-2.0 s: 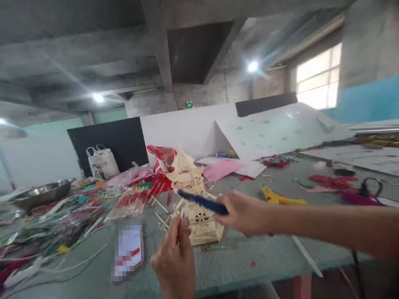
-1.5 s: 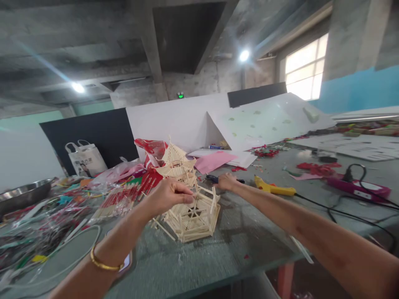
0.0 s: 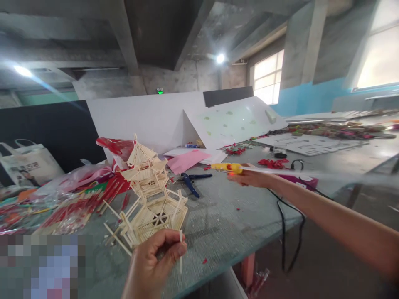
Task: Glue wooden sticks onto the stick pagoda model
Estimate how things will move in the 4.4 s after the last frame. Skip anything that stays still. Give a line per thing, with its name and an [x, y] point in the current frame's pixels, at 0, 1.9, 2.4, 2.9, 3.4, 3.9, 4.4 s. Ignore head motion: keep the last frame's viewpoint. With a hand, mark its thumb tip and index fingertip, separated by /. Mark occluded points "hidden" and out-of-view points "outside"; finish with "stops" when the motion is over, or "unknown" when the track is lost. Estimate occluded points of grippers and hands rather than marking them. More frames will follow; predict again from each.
yellow hot glue gun: [229, 168] [234, 226] [231, 239] [230, 236] [228, 234] [219, 172] [218, 181]
short wooden stick: [181, 250] [147, 217] [154, 205] [157, 204] [156, 204] [155, 200] hidden
left hand: [185, 244]/[183, 246] [144, 209]/[141, 213] [142, 202]/[139, 201] [145, 201]/[144, 201] [146, 203]/[145, 201] [158, 203]/[156, 204] [160, 219]/[160, 224]
right hand: [231, 178]/[233, 182] [242, 260]/[236, 233] [226, 280]/[225, 240] [222, 277]/[227, 241] [221, 274]/[225, 242] [220, 176]/[225, 177] [218, 181]/[220, 176]

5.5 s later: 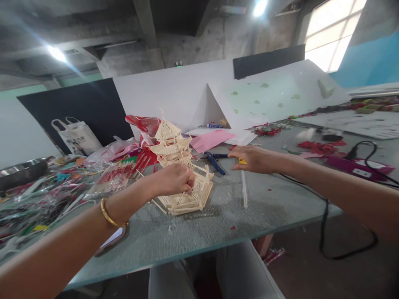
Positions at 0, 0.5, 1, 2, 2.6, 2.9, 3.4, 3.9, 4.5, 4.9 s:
right hand: [232, 167]/[228, 159] [205, 196]/[199, 188] [199, 194]/[196, 193] [200, 195]/[198, 192] [205, 192]/[211, 201] [202, 190]/[207, 196] [204, 193]/[199, 185] [201, 193]/[196, 190] [198, 190]/[196, 191] [197, 190]/[197, 191]

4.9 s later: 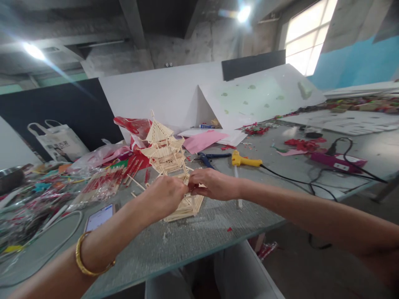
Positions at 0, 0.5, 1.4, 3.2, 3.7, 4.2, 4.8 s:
left hand: [180, 192]/[180, 199] [175, 193]/[176, 201] [177, 196]/[174, 200] [182, 194]/[183, 200] [178, 193]/[180, 200] [178, 185]/[181, 187] [183, 191]/[185, 195]
right hand: [192, 193]/[192, 194] [191, 191]/[191, 195] [212, 194]/[211, 199] [191, 192]/[186, 194] [190, 195]/[187, 194] [190, 196]/[183, 187] [203, 196]/[195, 188]

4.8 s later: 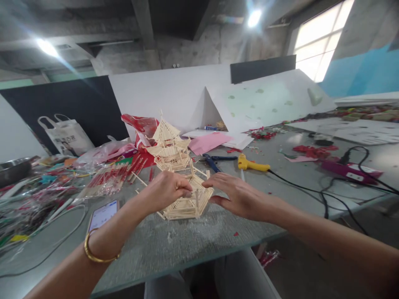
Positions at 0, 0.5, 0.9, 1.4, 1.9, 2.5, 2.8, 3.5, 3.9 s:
left hand: [191, 192]/[193, 195] [193, 195]/[192, 200] [193, 195]/[194, 199] [193, 194]/[194, 194] [165, 193]/[168, 187] [167, 196]/[170, 192] [167, 196]/[170, 193] [166, 198]/[166, 182] [168, 205]/[171, 198]
right hand: [212, 198]/[204, 190] [206, 198]/[198, 189] [203, 198]/[197, 193] [205, 197]/[197, 189] [178, 196]/[175, 195] [177, 195]/[175, 197] [176, 196]/[175, 198] [176, 197]/[173, 196] [171, 204]/[172, 202]

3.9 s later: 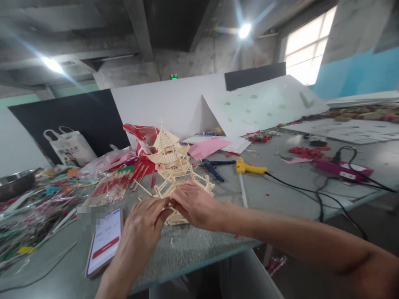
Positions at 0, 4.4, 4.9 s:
yellow hot glue gun: [248, 168] [251, 156] [268, 156]
left hand: [170, 209]/[172, 202] [177, 214]/[170, 217] [202, 197]/[200, 193]
right hand: [173, 208]/[173, 206] [257, 163]/[253, 159] [267, 165]/[258, 167]

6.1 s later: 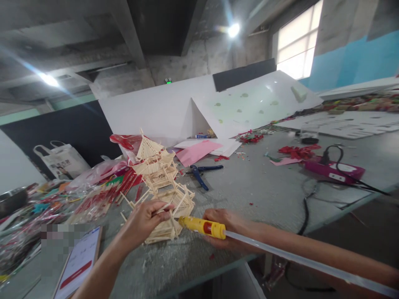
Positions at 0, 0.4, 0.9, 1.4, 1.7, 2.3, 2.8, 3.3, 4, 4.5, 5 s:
yellow hot glue gun: [203, 227] [201, 225] [202, 225] [201, 226] [201, 226] [201, 224] [201, 227] [201, 227] [202, 227] [219, 205] [268, 107]
short wooden stick: [163, 209] [163, 209] [163, 209] [162, 210] [163, 209] [163, 208] [162, 208] [162, 208] [162, 208] [161, 209] [141, 221]
left hand: [170, 213]/[173, 209] [171, 212]/[175, 209] [170, 213]/[173, 211] [170, 214]/[173, 210] [170, 213]/[173, 211] [171, 213]/[174, 211] [171, 213]/[173, 211] [171, 213]/[174, 212] [171, 214]/[174, 211] [170, 214]/[172, 207] [111, 204]/[122, 206]
right hand: [208, 240]/[208, 232] [208, 240]/[209, 232] [207, 238]/[206, 232] [206, 241]/[206, 234] [206, 239]/[205, 233] [207, 239]/[208, 233] [207, 242]/[208, 235] [207, 242]/[210, 236] [208, 241]/[211, 237] [222, 216]/[226, 215] [260, 109]/[263, 116]

